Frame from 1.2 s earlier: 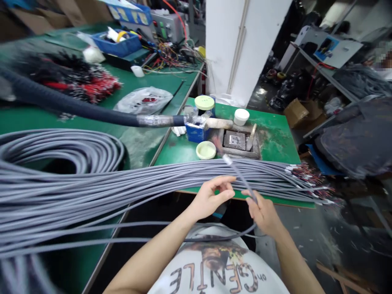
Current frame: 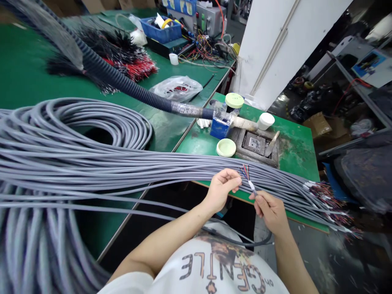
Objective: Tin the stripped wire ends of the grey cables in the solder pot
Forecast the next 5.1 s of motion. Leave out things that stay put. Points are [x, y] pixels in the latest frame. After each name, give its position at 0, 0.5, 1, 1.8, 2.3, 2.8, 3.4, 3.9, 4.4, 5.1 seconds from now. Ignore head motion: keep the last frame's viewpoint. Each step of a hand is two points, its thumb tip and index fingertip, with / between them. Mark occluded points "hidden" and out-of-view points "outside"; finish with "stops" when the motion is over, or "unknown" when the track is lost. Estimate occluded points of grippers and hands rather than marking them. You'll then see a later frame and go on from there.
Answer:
grey cable with stripped wire ends: [254, 192] [252, 192] [251, 196] [255, 191] [251, 189] [269, 214] [272, 205] [277, 186] [261, 184] [282, 172]
left hand: [242, 180]/[239, 180] [242, 178]/[240, 178] [248, 182]/[246, 181] [245, 180]/[243, 179] [245, 175]/[245, 173] [260, 199]/[265, 201] [255, 192]/[251, 195] [219, 168]/[218, 169] stops

